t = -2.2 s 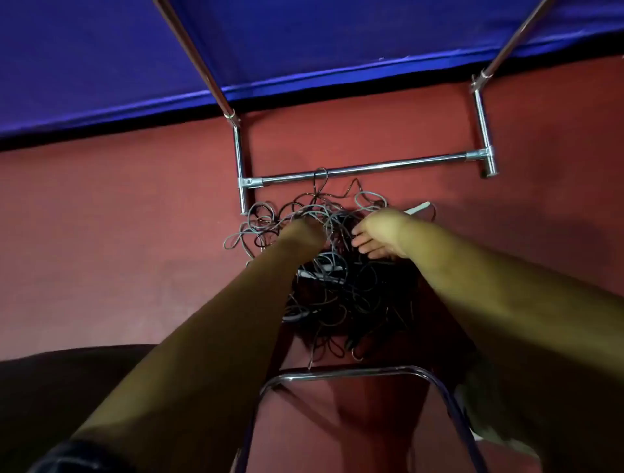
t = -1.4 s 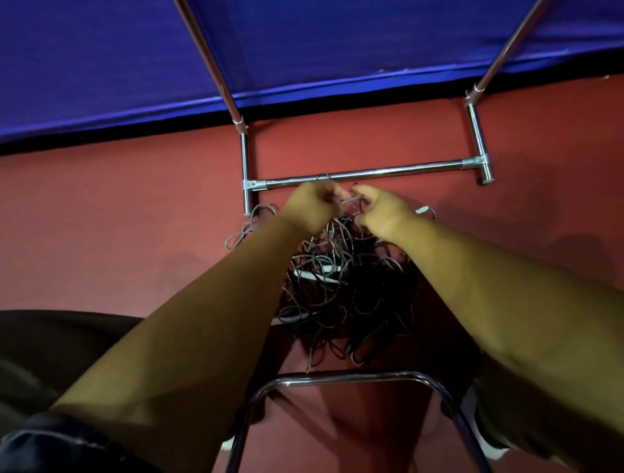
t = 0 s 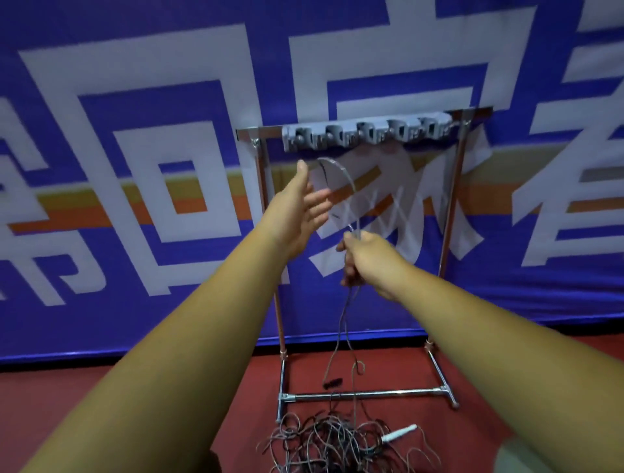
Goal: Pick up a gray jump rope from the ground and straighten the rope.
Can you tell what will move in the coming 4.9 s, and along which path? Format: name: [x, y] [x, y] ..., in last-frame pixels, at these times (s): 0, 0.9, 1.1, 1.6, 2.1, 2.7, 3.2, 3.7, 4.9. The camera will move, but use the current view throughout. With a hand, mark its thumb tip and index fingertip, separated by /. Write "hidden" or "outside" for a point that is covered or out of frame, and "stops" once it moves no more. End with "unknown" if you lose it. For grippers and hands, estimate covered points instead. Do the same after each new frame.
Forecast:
gray jump rope with black handles: [351, 258] [322, 310] [326, 323] [346, 340] [344, 339] [360, 353] [352, 342] [366, 342] [359, 356]
left hand: [304, 166]/[311, 190] [320, 249]/[322, 251] [310, 272]/[311, 267] [348, 362]/[359, 353] [350, 331]/[355, 341] [319, 304]/[327, 310] [312, 316]/[321, 308] [334, 333]/[341, 342] [317, 299]/[323, 303]
right hand: [350, 237]/[341, 250] [358, 245]/[319, 288] [336, 295]/[315, 329] [342, 292]/[338, 296] [331, 303]/[328, 313] [346, 342]/[335, 343] [330, 321]/[330, 325] [357, 315]/[351, 314] [345, 354]/[333, 356]

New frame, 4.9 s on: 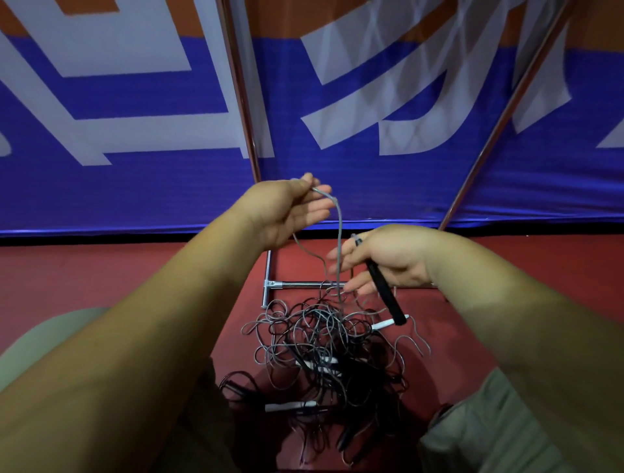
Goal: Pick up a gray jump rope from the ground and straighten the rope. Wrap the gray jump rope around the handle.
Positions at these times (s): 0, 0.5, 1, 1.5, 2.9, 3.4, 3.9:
gray jump rope with black handles: [369, 265] [365, 213] [366, 267] [360, 208] [352, 240] [357, 224] [353, 196]
left hand: [311, 180]/[321, 187] [330, 270]/[343, 266] [312, 167]/[323, 173] [330, 252]/[348, 245] [329, 204]/[327, 216] [331, 205]/[341, 208] [318, 170]/[325, 181]
right hand: [348, 261]/[331, 262] [374, 164]/[363, 165] [342, 255]/[329, 252] [375, 160]/[368, 167] [322, 233]/[340, 244] [349, 233]/[360, 233] [362, 211]/[367, 207]

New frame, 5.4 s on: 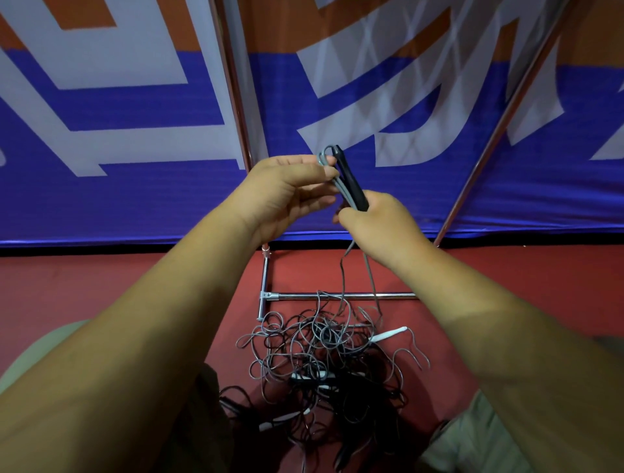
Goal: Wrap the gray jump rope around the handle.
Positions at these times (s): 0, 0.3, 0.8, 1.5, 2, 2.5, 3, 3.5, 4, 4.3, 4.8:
gray jump rope with black handles: [352, 195] [353, 196] [374, 175] [367, 195] [369, 188] [363, 189] [329, 271] [351, 257] [359, 211] [375, 190] [390, 139]
left hand: [332, 178]/[336, 168] [328, 174]/[332, 171] [330, 191]/[339, 197] [326, 234]/[318, 243] [318, 230]/[326, 229] [316, 227]/[318, 227] [336, 233]/[339, 227] [328, 247]/[346, 243] [339, 222]/[324, 234] [334, 244]/[334, 229] [340, 136]/[355, 150]
right hand: [345, 213]/[348, 218] [343, 221]/[340, 216] [348, 173]/[346, 194] [343, 205]/[340, 202] [347, 191]/[345, 215] [339, 204]/[340, 212] [335, 316]/[315, 283] [364, 289]/[367, 284] [362, 236]/[358, 225] [366, 213]/[363, 204] [365, 167]/[373, 155]

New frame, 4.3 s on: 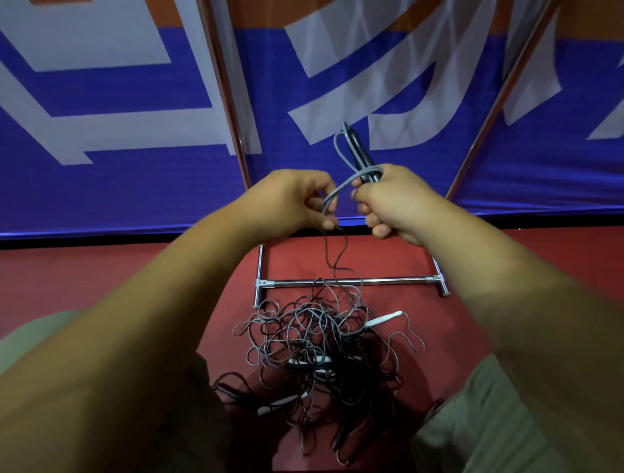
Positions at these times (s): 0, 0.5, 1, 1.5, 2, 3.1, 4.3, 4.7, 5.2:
gray jump rope with black handles: [367, 171] [382, 115] [371, 139] [336, 167] [337, 169] [352, 176] [329, 249] [338, 228] [343, 176]
left hand: [326, 227]/[325, 212] [328, 113]/[344, 127] [299, 177]/[305, 179] [327, 128]/[342, 159] [326, 142]/[334, 154] [320, 204]/[323, 220] [319, 219]/[327, 213] [320, 225]/[339, 214] [332, 192]/[321, 213]
right hand: [359, 195]/[355, 186] [356, 147]/[364, 134] [365, 169]/[372, 154] [339, 191]/[346, 176] [328, 207]/[325, 184] [346, 203]/[354, 195] [342, 272]/[335, 260] [347, 254]/[348, 244] [341, 146]/[336, 187]

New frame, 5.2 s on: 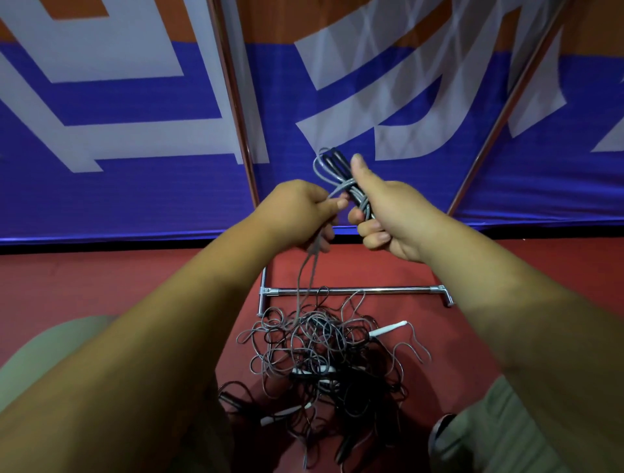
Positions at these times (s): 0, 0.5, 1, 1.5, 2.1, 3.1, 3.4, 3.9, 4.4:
gray jump rope with black handles: [352, 187] [375, 170] [359, 184] [360, 177] [349, 256] [373, 174] [371, 176] [342, 214] [345, 238]
left hand: [341, 203]/[330, 223] [343, 196]/[356, 200] [341, 226]/[325, 244] [330, 234]/[331, 227] [332, 225]/[340, 218] [343, 166]/[351, 193] [349, 208]/[355, 228] [320, 217]/[328, 214] [340, 229]/[350, 223]
right hand: [351, 158]/[345, 198] [370, 156]/[374, 177] [362, 190]/[369, 193] [362, 189]/[373, 188] [359, 269]/[363, 267] [370, 147]/[365, 174] [369, 166]/[371, 181] [348, 226]/[340, 223] [357, 253]/[363, 259]

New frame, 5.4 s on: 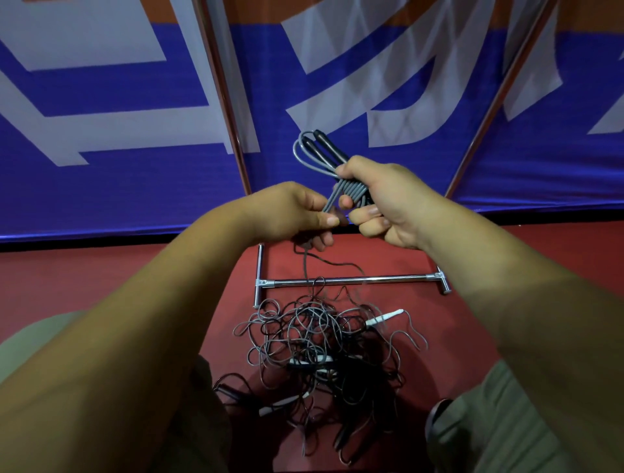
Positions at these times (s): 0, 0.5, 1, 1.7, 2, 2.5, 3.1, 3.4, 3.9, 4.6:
gray jump rope with black handles: [345, 181] [351, 179] [348, 196] [345, 199] [347, 194] [358, 186] [335, 256] [353, 221] [354, 176] [348, 192]
left hand: [331, 218]/[327, 232] [328, 208]/[326, 225] [313, 149]/[322, 150] [307, 160]/[321, 162] [308, 152]/[321, 155] [336, 231]/[345, 238] [331, 211]/[337, 205] [320, 229]/[340, 212] [323, 176]/[327, 199] [323, 224]/[325, 240]
right hand: [339, 172]/[343, 188] [346, 172]/[344, 183] [342, 191]/[346, 195] [333, 188]/[326, 208] [335, 185]/[335, 195] [347, 178]/[350, 185] [337, 272]/[343, 265] [359, 236]/[362, 238] [352, 138]/[338, 181] [342, 180]/[342, 191]

